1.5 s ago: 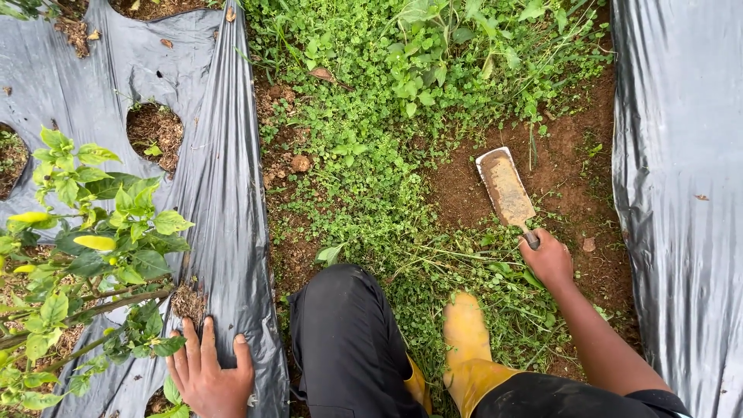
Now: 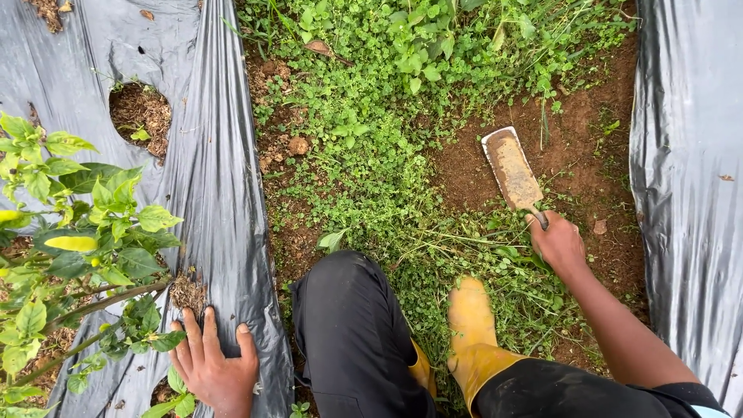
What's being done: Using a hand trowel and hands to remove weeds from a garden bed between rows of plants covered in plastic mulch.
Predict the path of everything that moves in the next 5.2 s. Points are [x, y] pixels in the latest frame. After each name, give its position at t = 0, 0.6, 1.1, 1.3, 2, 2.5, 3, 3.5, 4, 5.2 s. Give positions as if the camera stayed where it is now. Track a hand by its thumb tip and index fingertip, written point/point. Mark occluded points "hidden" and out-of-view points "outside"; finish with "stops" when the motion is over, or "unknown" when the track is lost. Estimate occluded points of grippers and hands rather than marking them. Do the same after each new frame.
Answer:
rusty flat-bladed hand trowel: [514, 173] [323, 198] [351, 186] [333, 182] [332, 172] [379, 160] [382, 161] [370, 153] [388, 158] [412, 177]
round brown dirt clod: [298, 145] [298, 145] [298, 145] [298, 145] [298, 145] [370, 119] [373, 116] [470, 123] stops
right hand: [535, 217]/[542, 220] [367, 210]/[385, 206] [386, 203]/[405, 211] [372, 202]/[393, 208] [376, 198]/[391, 209] [407, 190]/[420, 209] [409, 187]/[421, 204] [402, 190]/[409, 204] [410, 192]/[420, 213] [439, 202]/[454, 218]

